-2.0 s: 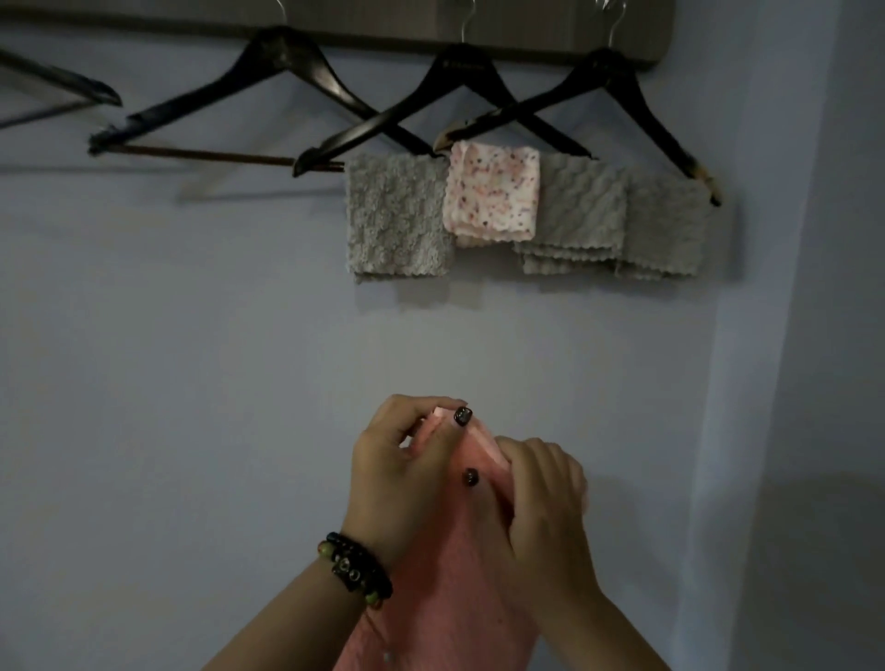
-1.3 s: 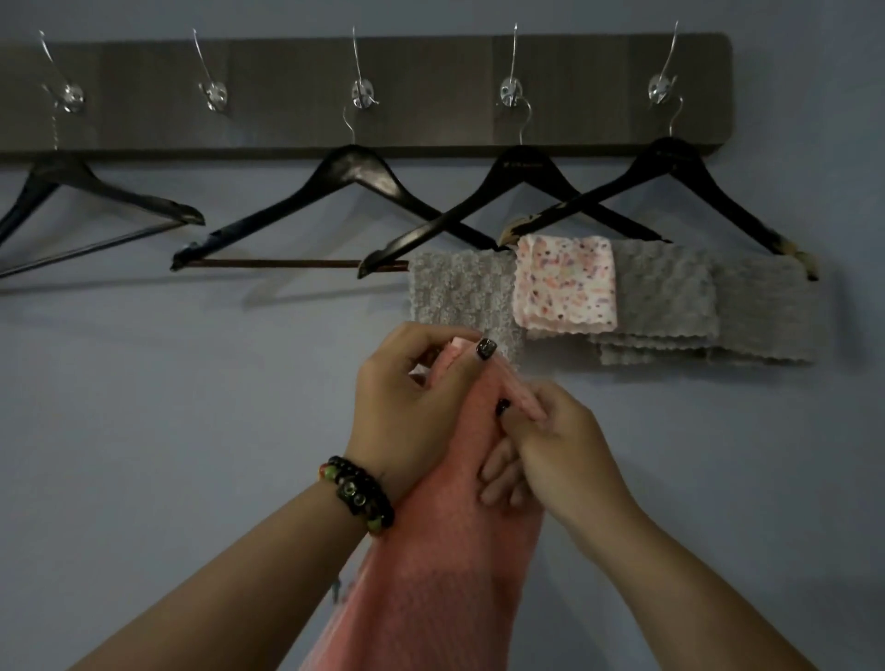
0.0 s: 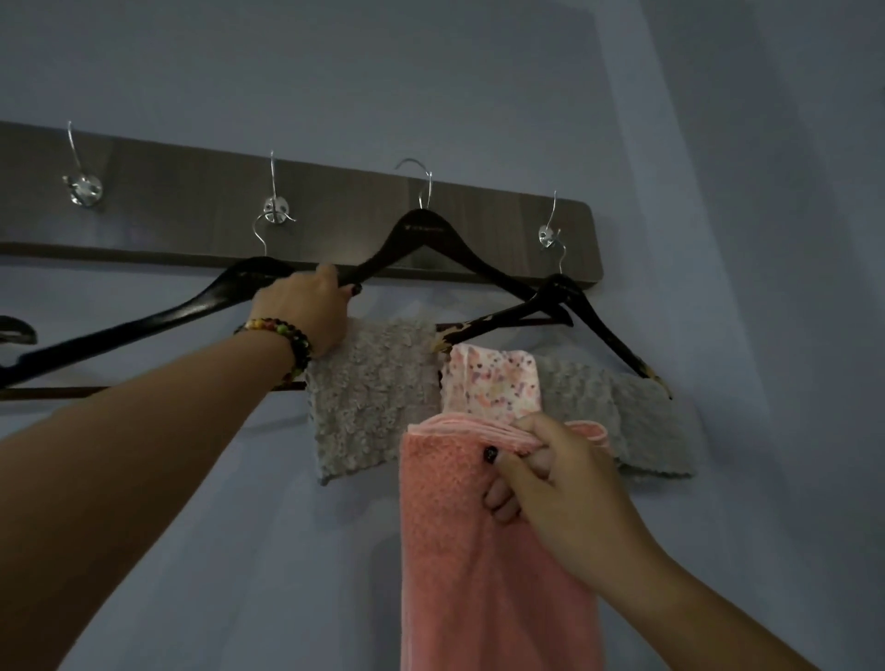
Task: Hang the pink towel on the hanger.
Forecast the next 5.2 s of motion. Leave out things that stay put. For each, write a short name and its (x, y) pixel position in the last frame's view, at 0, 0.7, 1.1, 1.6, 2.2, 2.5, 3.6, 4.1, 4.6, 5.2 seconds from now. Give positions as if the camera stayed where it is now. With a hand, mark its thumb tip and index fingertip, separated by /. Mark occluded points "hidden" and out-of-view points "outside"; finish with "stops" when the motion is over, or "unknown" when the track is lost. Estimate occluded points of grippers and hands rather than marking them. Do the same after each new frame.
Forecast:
pink towel: (491, 560) (467, 630) (378, 588) outside hidden hidden outside (552, 485) (516, 453) (530, 438)
dark wooden hanger: (422, 235) (259, 206) (138, 137) outside (366, 363) (700, 321) (585, 354) (448, 268) (426, 283) (436, 282)
gray textured cloth: (371, 394) (141, 488) outside outside hidden outside outside (352, 473) (356, 442) (372, 428)
left hand: (350, 278)/(326, 289) (94, 275)/(29, 299) outside unknown
right hand: (497, 450)/(493, 440) (486, 436)/(481, 433) (433, 278)/(439, 255) outside/(146, 345) unknown

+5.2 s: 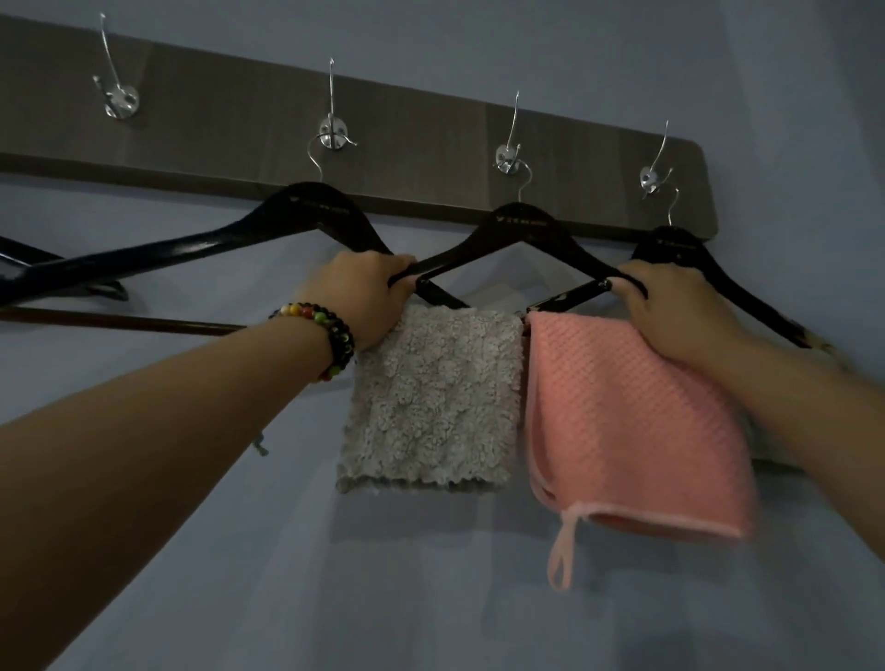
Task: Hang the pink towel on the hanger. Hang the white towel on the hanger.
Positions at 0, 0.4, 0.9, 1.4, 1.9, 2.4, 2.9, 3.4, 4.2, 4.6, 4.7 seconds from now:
pink towel: (629, 422) (615, 437) (605, 425) stops
dark wooden hanger: (520, 227) (513, 238) (482, 271) stops
left hand: (415, 267)/(418, 254) (403, 293)/(392, 254) (438, 407)/(391, 330) unknown
right hand: (615, 277)/(611, 279) (623, 309)/(624, 285) (742, 411)/(711, 345) unknown

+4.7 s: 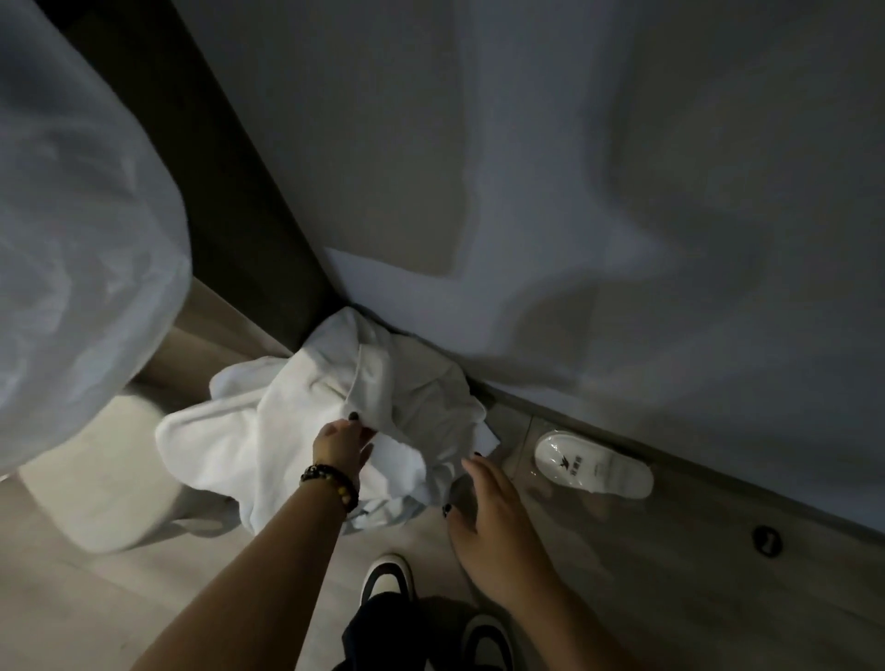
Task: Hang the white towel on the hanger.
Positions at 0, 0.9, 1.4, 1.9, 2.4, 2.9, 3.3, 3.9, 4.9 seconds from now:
white towel: (343, 412) (222, 587) outside hidden hidden hidden hidden hidden hidden

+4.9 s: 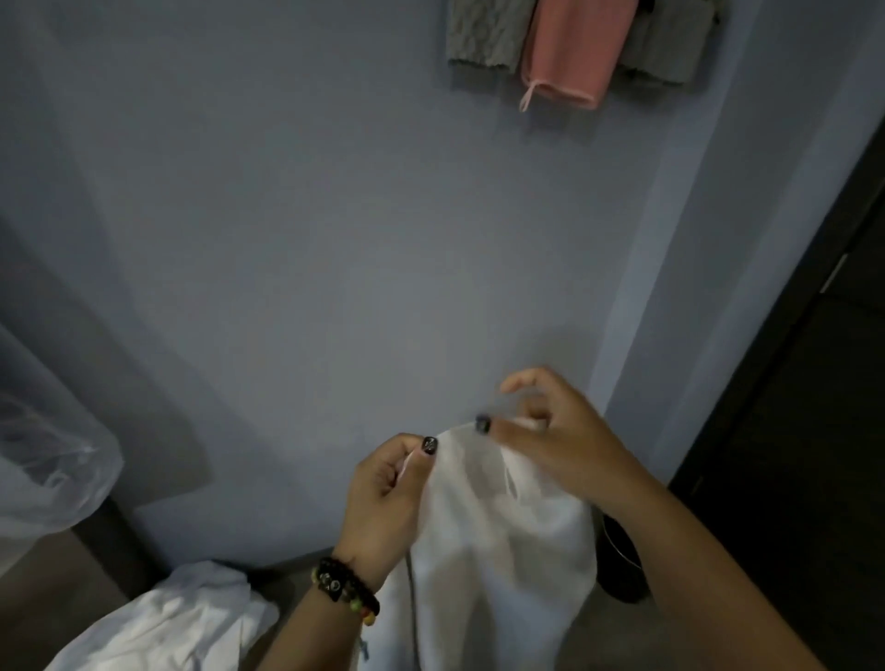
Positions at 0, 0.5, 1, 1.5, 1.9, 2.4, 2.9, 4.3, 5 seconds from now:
white towel: (484, 553) (444, 552) (436, 483) (425, 552) (367, 560) (429, 500) (483, 489) (273, 537) (344, 452)
left hand: (435, 436)/(435, 475) (391, 434)/(394, 463) (368, 480)/(353, 515) (363, 421)/(392, 462) (300, 430)/(310, 466) (374, 447)/(377, 462) (392, 455)/(394, 480) (177, 461)/(187, 481) (328, 369)/(323, 397)
right hand: (480, 418)/(495, 395) (421, 419)/(455, 433) (488, 300)/(515, 329) (387, 529)/(374, 427) (345, 460)/(363, 470) (426, 365)/(460, 389) (536, 334)/(580, 369) (306, 426)/(330, 435) (352, 378)/(364, 392)

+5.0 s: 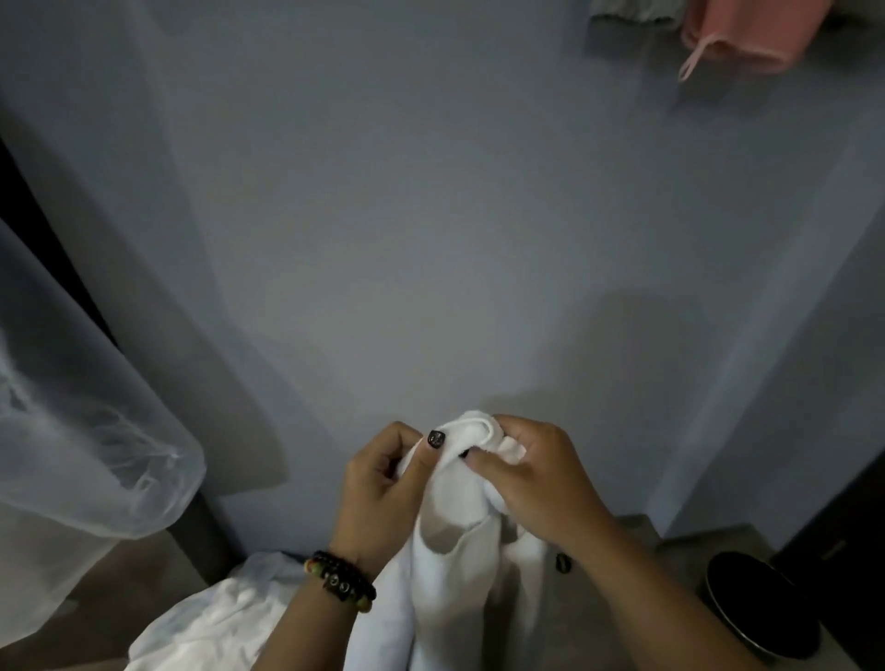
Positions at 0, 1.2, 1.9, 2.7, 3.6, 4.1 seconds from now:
white towel: (456, 553) (585, 434) (519, 419) (526, 394) (551, 390) (513, 425)
left hand: (438, 435)/(427, 466) (582, 336)/(564, 347) (475, 353)/(482, 372) (456, 405)/(462, 386) (501, 424)/(479, 448) (462, 384)/(460, 397)
right hand: (468, 449)/(478, 462) (561, 360)/(586, 371) (526, 346)/(527, 312) (545, 297)/(549, 306) (590, 269)/(600, 278) (593, 316)/(579, 331)

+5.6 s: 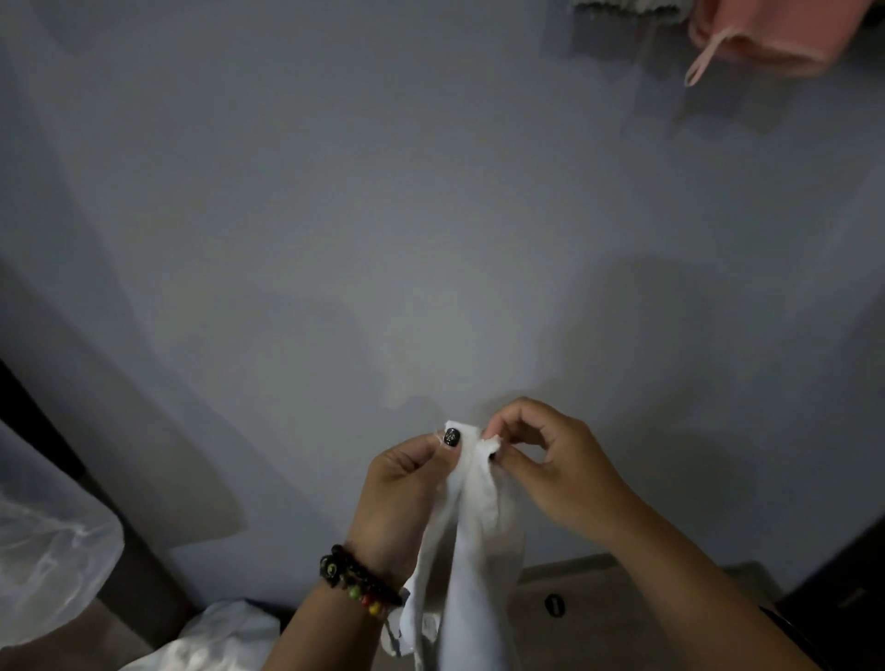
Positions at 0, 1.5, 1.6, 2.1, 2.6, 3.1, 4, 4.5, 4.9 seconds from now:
white towel: (467, 553) (457, 479) (453, 464) (488, 422) (462, 411) (402, 439) (467, 424) (495, 450) (463, 435)
left hand: (455, 436)/(473, 460) (458, 283)/(487, 302) (444, 270)/(470, 282) (434, 262)/(438, 290) (397, 198)/(400, 220) (273, 214)/(281, 231) (416, 268)/(411, 241) (472, 302)/(480, 320) (383, 288)/(392, 299)
right hand: (487, 444)/(488, 447) (474, 411)/(489, 431) (488, 374)/(513, 407) (509, 298)/(516, 321) (489, 393)/(513, 397) (480, 417)/(518, 422) (512, 289)/(551, 297) (514, 322)/(568, 314) (591, 362)/(645, 374)

